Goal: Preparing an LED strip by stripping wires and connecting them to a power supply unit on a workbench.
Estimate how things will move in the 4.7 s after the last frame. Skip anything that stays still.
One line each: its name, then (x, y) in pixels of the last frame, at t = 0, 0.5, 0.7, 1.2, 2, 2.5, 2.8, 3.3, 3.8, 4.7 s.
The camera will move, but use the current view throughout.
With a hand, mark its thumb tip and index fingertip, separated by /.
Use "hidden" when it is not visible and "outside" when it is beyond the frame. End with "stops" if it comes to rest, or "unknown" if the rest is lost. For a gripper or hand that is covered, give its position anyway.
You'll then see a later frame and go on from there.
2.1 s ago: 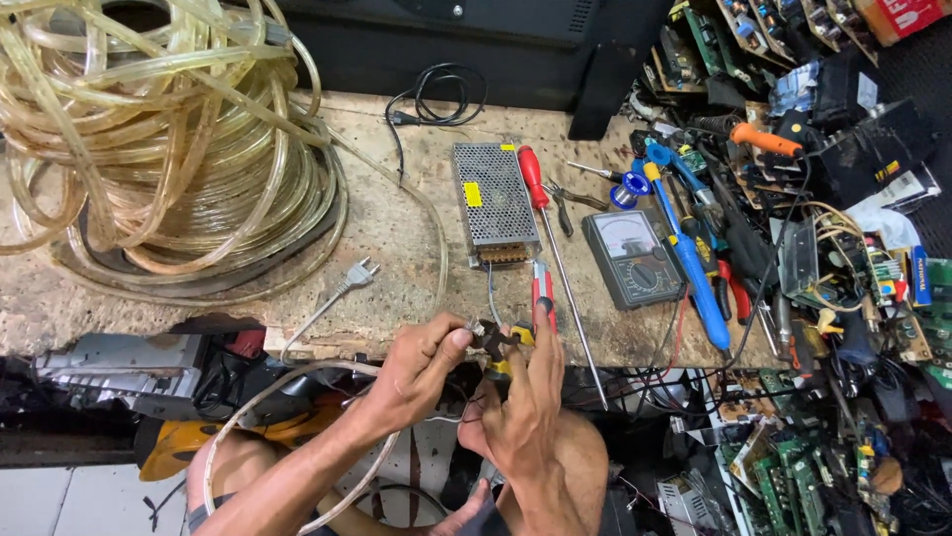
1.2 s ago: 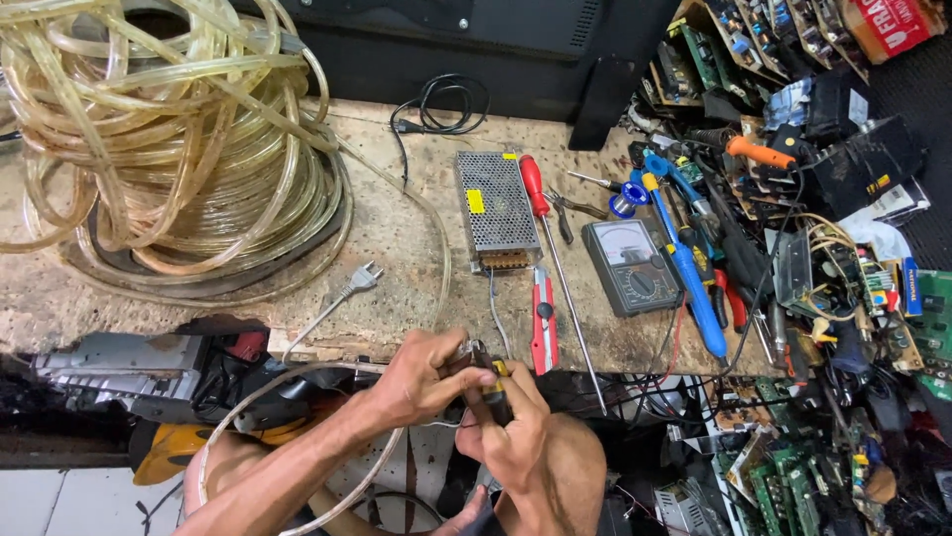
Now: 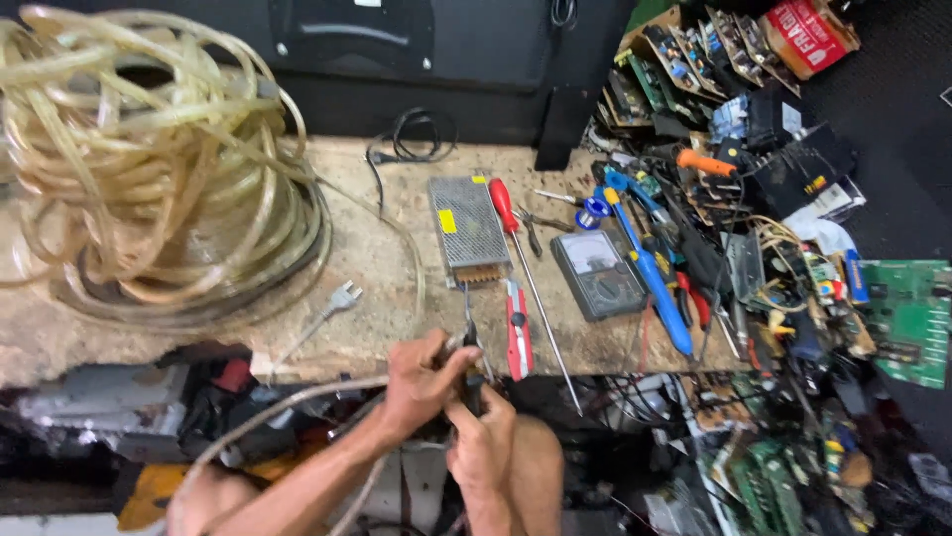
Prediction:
yellow and black cutting pliers: (472, 372) (469, 371) (472, 370) (477, 365) (481, 356) (490, 360) (496, 352) (502, 351) (504, 352) (502, 410)
clear yellowish LED strip: (449, 347) (437, 342) (439, 341) (426, 331) (427, 335) (439, 342) (444, 338) (444, 338) (446, 342) (462, 376)
left hand: (473, 349)/(443, 372) (448, 350)/(442, 333) (444, 347)/(445, 337) (420, 339)/(436, 328) (424, 339)/(441, 339) (436, 345)/(448, 345) (436, 338)/(451, 343) (436, 334)/(454, 339) (439, 344)/(455, 336) (467, 387)/(462, 376)
right hand: (442, 391)/(449, 398) (444, 389)/(442, 380) (446, 388)/(441, 376) (463, 383)/(471, 356) (499, 392)/(493, 362) (481, 384)/(508, 367) (498, 361)/(513, 365) (507, 353)/(519, 360) (513, 355)/(525, 363) (475, 429)/(484, 407)

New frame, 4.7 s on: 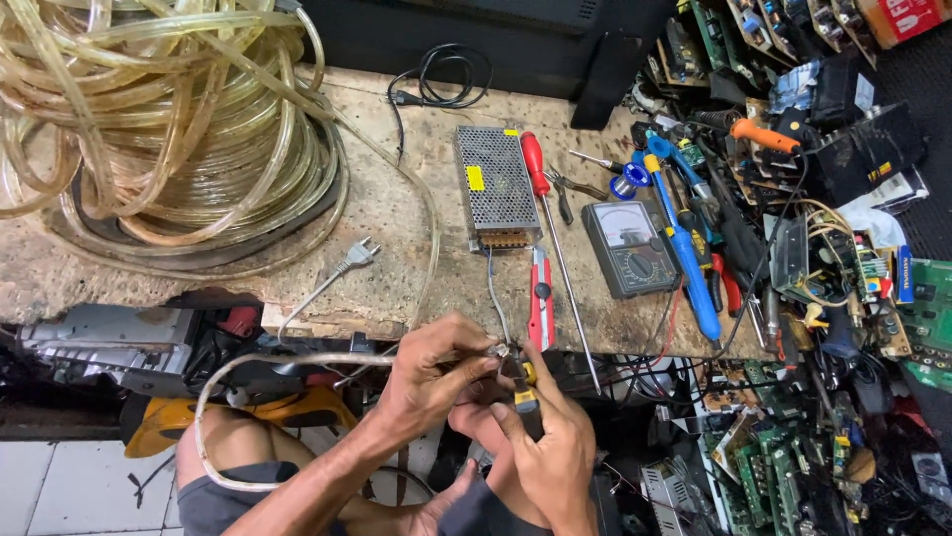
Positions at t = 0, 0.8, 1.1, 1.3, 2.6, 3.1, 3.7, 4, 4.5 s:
yellow and black cutting pliers: (524, 387) (561, 384) (568, 387) (567, 390) (570, 395) (558, 400) (561, 397) (565, 399) (539, 408)
clear yellowish LED strip: (488, 351) (494, 373) (499, 377) (495, 376) (501, 386) (503, 386) (498, 384) (500, 386) (490, 379)
left hand: (492, 363)/(488, 351) (491, 385)/(497, 369) (492, 386)/(503, 369) (492, 381)/(498, 372) (495, 397)/(508, 383) (498, 396)/(507, 382) (490, 395)/(505, 379) (493, 394)/(508, 380) (507, 399)/(496, 378)
right hand: (495, 405)/(503, 381) (581, 428)/(578, 381) (616, 416)/(604, 389) (584, 431)/(594, 397) (583, 435)/(579, 397) (574, 435)/(567, 400) (570, 433)/(575, 403) (584, 432)/(585, 400) (518, 432)/(533, 424)

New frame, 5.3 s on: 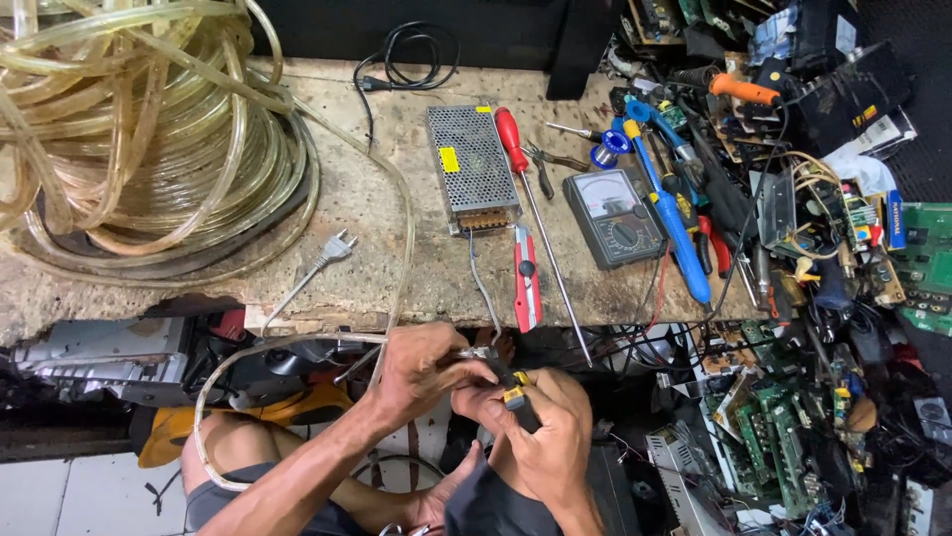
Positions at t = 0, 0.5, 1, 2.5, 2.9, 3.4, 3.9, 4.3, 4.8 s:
yellow and black cutting pliers: (515, 392) (511, 380) (507, 360) (540, 341) (523, 304) (513, 290) (508, 278) (505, 271) (494, 271)
clear yellowish LED strip: (472, 354) (476, 338) (468, 336) (458, 332) (468, 313) (460, 304) (457, 303) (456, 295) (452, 293)
left hand: (496, 377)/(460, 362) (489, 364)/(487, 332) (472, 348)/(484, 325) (481, 334)/(429, 337) (465, 315)/(478, 304) (453, 300)/(473, 314) (449, 302)/(467, 312) (448, 300)/(462, 263) (447, 296)/(470, 280)
right hand: (488, 400)/(508, 402) (486, 391)/(482, 388) (486, 366)/(493, 343) (518, 345)/(512, 324) (482, 319)/(488, 301) (475, 308)/(472, 295) (471, 306)/(470, 298) (466, 294)/(474, 282) (466, 300)/(471, 291)

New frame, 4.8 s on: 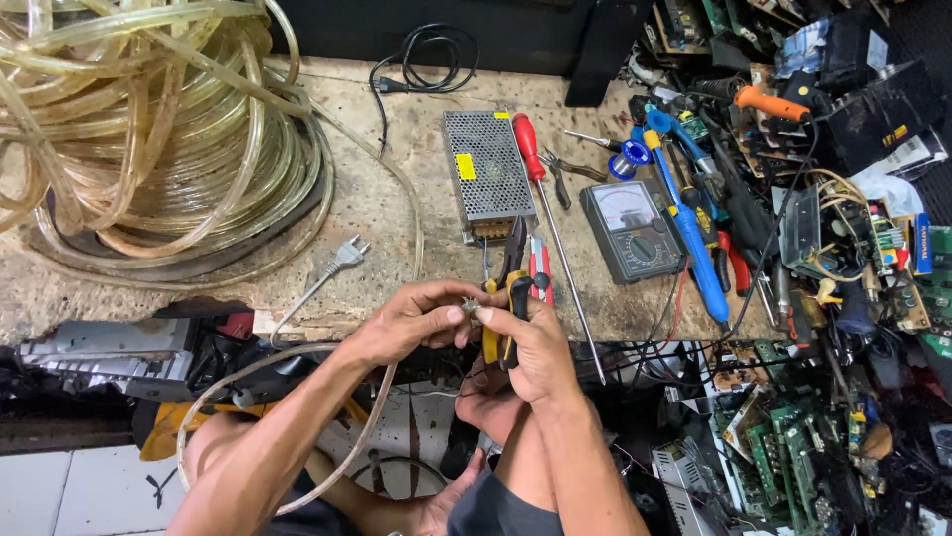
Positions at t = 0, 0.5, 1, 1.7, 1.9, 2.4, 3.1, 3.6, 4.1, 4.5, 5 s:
yellow and black cutting pliers: (510, 286) (603, 271) (600, 280) stops
clear yellowish LED strip: (466, 307) (465, 302) (478, 307) (474, 307) (476, 308) (472, 321) (469, 325) (464, 331) (457, 326) (454, 336) (459, 344)
left hand: (461, 309)/(485, 294) (462, 305)/(479, 292) (468, 310)/(485, 294) (471, 311)/(487, 294) (472, 313)/(489, 297) (469, 325)/(483, 308) (463, 336)/(475, 307) (462, 335)/(466, 331) (457, 332)/(451, 317) (441, 345)/(449, 345) (444, 350)/(449, 355)
right hand: (480, 314)/(484, 304) (582, 287)/(607, 285) (495, 310)/(495, 285) (486, 306)/(487, 299) (488, 309)/(488, 307) (485, 329)/(490, 330) (479, 332)/(480, 335) (489, 325)/(479, 323) (481, 330)/(474, 325) (473, 345)/(468, 341) (471, 357)/(471, 351)

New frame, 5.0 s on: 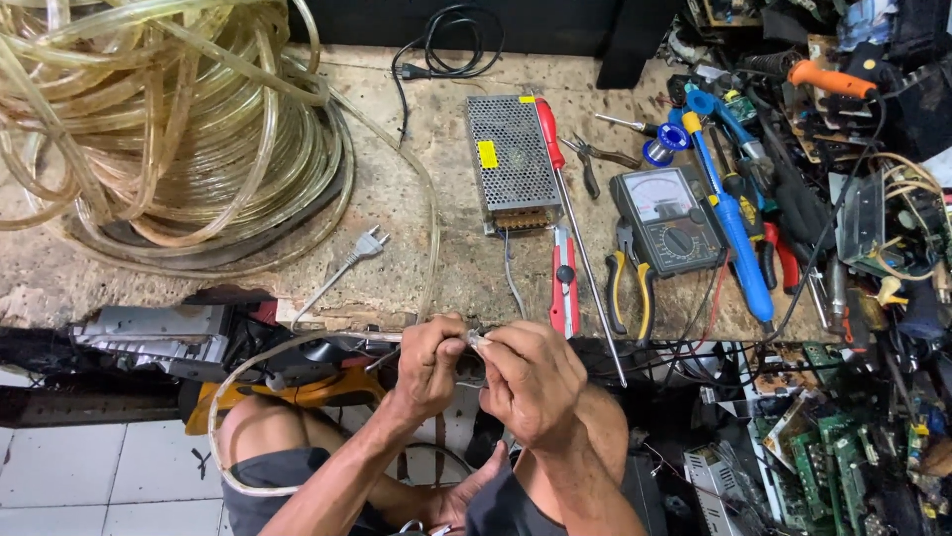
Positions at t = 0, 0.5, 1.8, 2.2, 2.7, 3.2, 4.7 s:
clear yellowish LED strip: (472, 338) (461, 338) (474, 375) (478, 374) (475, 372) (474, 368) (463, 333)
left hand: (456, 344)/(464, 349) (444, 339)/(454, 354) (461, 374)/(474, 365) (466, 376)/(476, 365) (463, 370)/(475, 364) (461, 358)/(467, 368) (471, 348)/(463, 366)
right hand: (481, 353)/(483, 346) (477, 344)/(474, 346) (489, 377)/(486, 385) (507, 373)/(496, 379) (493, 383)/(487, 386) (494, 379)/(493, 372) (461, 345)/(467, 343)

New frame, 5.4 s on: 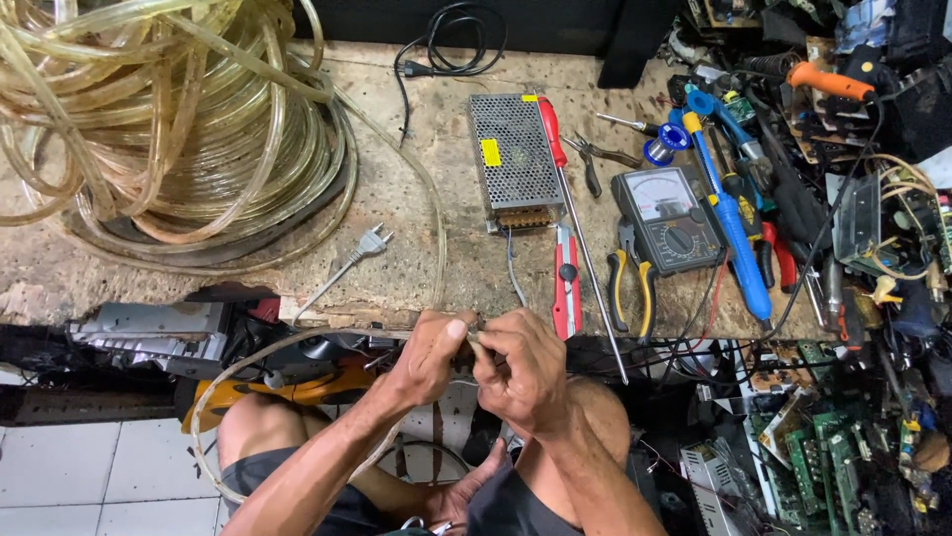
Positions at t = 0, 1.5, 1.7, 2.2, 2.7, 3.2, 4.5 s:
yellow and black cutting pliers: (631, 274) (631, 274) (631, 274) (631, 274) (629, 265) (644, 277) (537, 313)
clear yellowish LED strip: (470, 331) (476, 331) (473, 328) (479, 326) (480, 324) (485, 313) (476, 310)
left hand: (459, 325)/(458, 361) (470, 334)/(489, 335) (467, 330)/(485, 342) (476, 330)/(486, 343) (475, 330)/(490, 334) (476, 318)/(494, 323) (468, 313)/(480, 333)
right hand: (476, 345)/(480, 339) (484, 337)/(488, 338) (488, 331)/(487, 330) (494, 327)/(489, 330) (603, 295)/(633, 294) (631, 292)/(639, 293) (545, 309)/(549, 307)

